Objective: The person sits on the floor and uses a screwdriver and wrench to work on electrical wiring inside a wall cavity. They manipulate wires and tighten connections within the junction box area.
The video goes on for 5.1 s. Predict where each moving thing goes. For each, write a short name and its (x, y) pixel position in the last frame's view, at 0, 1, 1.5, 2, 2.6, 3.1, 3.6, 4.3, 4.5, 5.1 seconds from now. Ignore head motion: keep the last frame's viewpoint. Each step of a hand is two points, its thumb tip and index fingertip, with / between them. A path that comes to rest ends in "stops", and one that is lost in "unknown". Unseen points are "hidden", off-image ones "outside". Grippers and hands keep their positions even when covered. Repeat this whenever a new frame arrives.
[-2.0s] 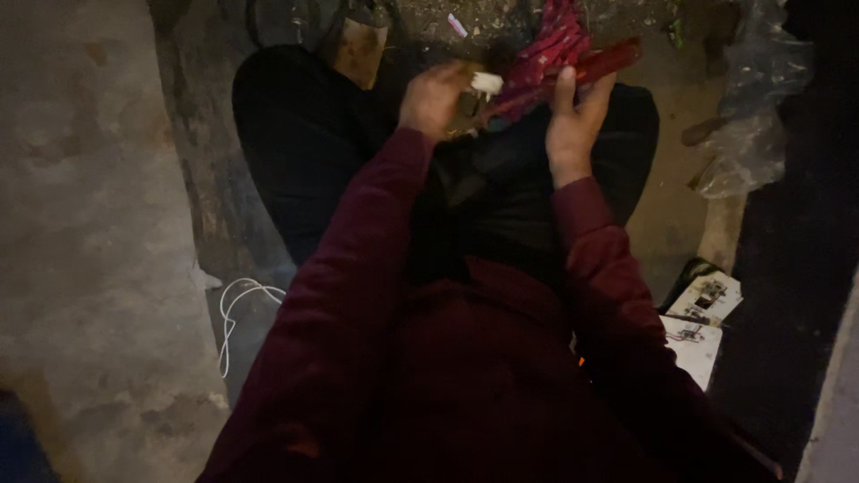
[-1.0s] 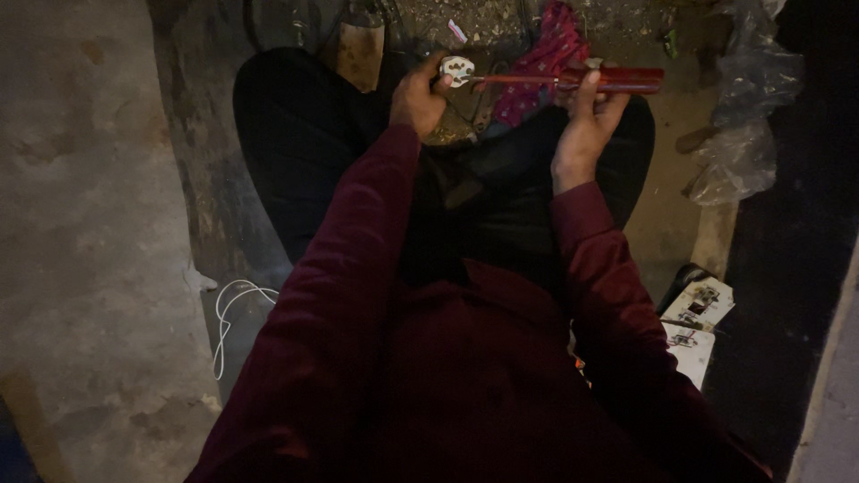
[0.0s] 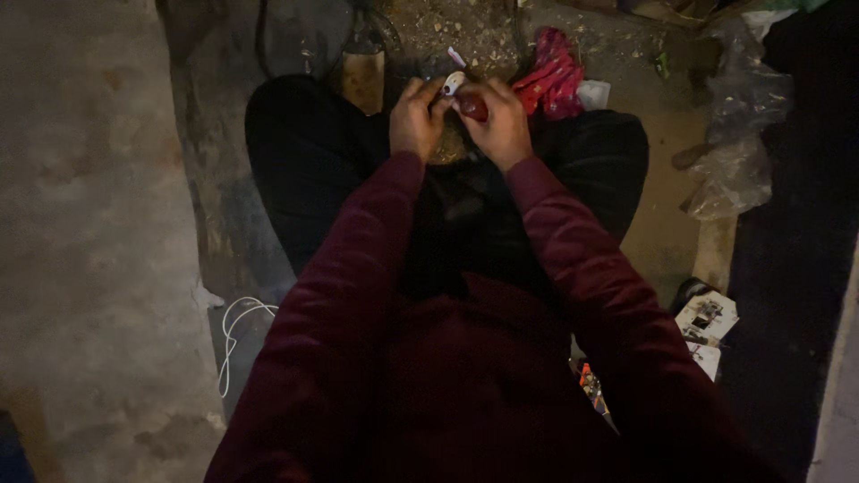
red-handled screwdriver: (471, 105) (483, 105) (476, 106) (486, 103) (479, 108) (472, 112) (469, 113) (479, 106) (480, 102) (539, 77)
left hand: (445, 100)/(440, 81) (457, 110)/(450, 85) (455, 118)/(448, 97) (450, 101)/(435, 91) (455, 114)/(443, 98) (454, 122)/(453, 75) (453, 123)/(454, 87) (449, 102)/(431, 72) (456, 112)/(441, 78) (437, 102)/(432, 73)
right hand: (459, 107)/(465, 92) (470, 108)/(478, 89) (464, 118)/(475, 95) (472, 96)/(480, 78) (462, 103)/(469, 86) (465, 121)/(468, 97) (465, 122)/(471, 99) (470, 110)/(473, 96) (467, 102)/(474, 84) (521, 68)/(528, 72)

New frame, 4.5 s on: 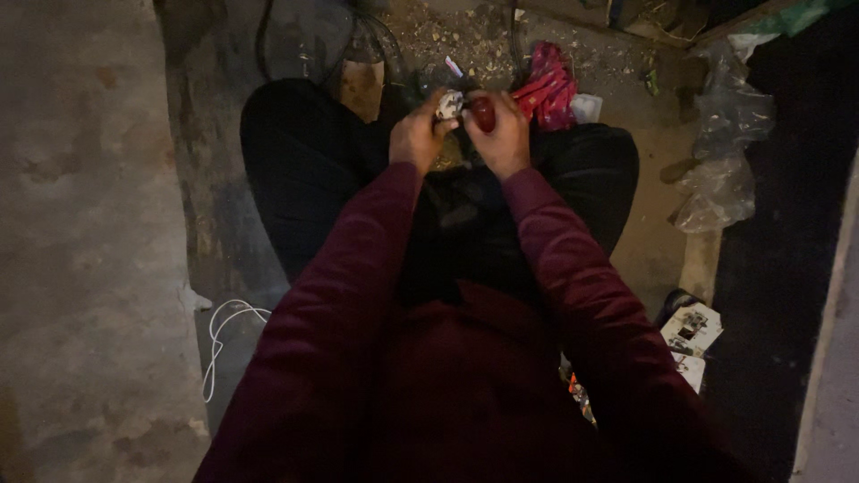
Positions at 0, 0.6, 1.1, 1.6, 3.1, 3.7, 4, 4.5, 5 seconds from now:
red-handled screwdriver: (482, 113) (541, 91) (511, 105) (528, 84) (418, 140) (385, 113) (426, 131) (434, 119) (437, 124)
white electrical plug: (450, 105) (440, 100) (440, 102) (434, 100) (373, 75) (340, 68) (390, 96) hidden hidden
left hand: (457, 121)/(443, 87) (438, 110)/(434, 82) (437, 114)/(428, 89) (435, 107)/(430, 93) (360, 77)/(389, 86) (330, 70)/(361, 71) (381, 93)/(404, 94) (386, 93)/(402, 87) (390, 104)/(409, 101)
right hand: (469, 112)/(477, 95) (524, 81)/(529, 85) (478, 114)/(487, 120) (513, 83)/(506, 89) (429, 148)/(433, 168) (470, 172)/(472, 186) (517, 98)/(516, 91) (501, 131)/(505, 127) (498, 128)/(504, 126)

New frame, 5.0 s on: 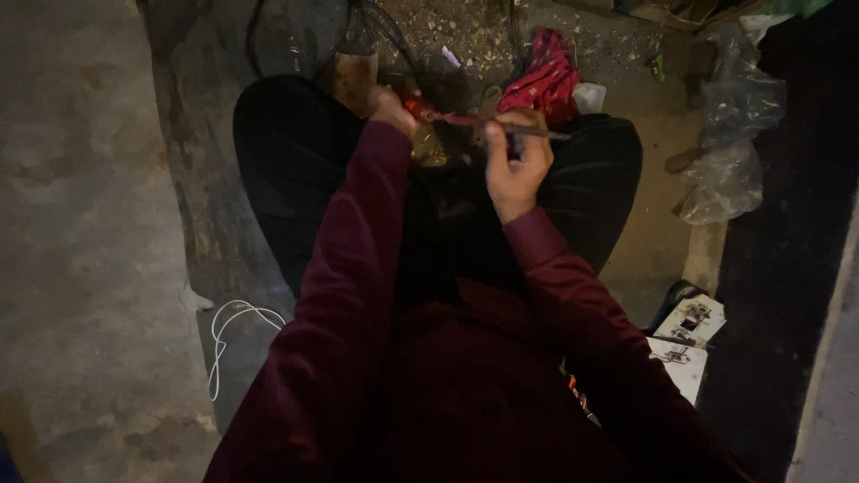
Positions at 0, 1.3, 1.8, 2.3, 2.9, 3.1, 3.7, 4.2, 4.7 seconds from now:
red-handled screwdriver: (432, 114) (424, 125) (442, 114) (479, 158) (466, 160) (466, 161) (470, 161) (478, 170) (485, 165)
white electrical plug: hidden hidden (388, 79) (411, 74) (396, 57) (400, 59) (404, 62) (408, 67) (413, 72)
left hand: (383, 91)/(403, 88) (380, 93)/(399, 98) (392, 80)/(404, 86) (418, 79)/(411, 60) (400, 70)/(387, 47) (402, 76)/(390, 47) (406, 79)/(397, 49) (409, 83)/(398, 53) (408, 89)/(404, 56)
right hand: (495, 122)/(501, 119) (442, 139)/(448, 133) (449, 125)/(459, 114) (479, 108)/(462, 127) (456, 132)/(441, 148) (455, 133)/(444, 150) (459, 131)/(455, 155) (463, 140)/(457, 162) (473, 135)/(468, 153)

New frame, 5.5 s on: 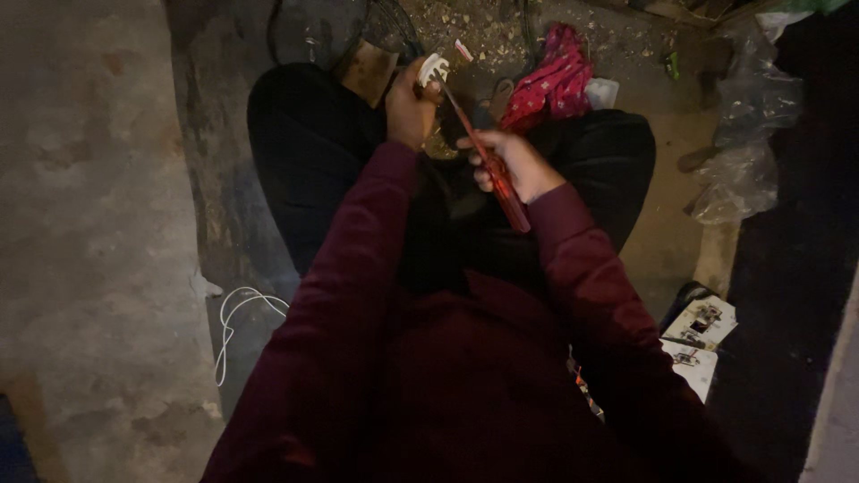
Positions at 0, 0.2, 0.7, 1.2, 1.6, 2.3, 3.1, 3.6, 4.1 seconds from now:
red-handled screwdriver: (491, 166) (507, 162) (479, 144) (478, 148) (489, 141) (489, 152) (492, 149) (487, 148) (500, 124)
white electrical plug: (434, 71) (408, 58) (403, 59) (392, 56) (393, 59) (404, 63) (407, 64) stops
left hand: (437, 83)/(429, 55) (412, 72)/(402, 53) (405, 66)/(391, 45) (394, 65)/(380, 47) (400, 71)/(384, 46) (403, 78)/(398, 51) (414, 77)/(411, 57) (409, 67)/(403, 52) (409, 66)/(409, 55)
right hand: (482, 137)/(464, 147) (512, 122)/(488, 116) (484, 128)/(467, 119) (485, 134)/(464, 134) (495, 125)/(466, 131) (491, 140)/(475, 133) (497, 129)/(475, 137) (491, 128)/(463, 134) (505, 107)/(493, 91)

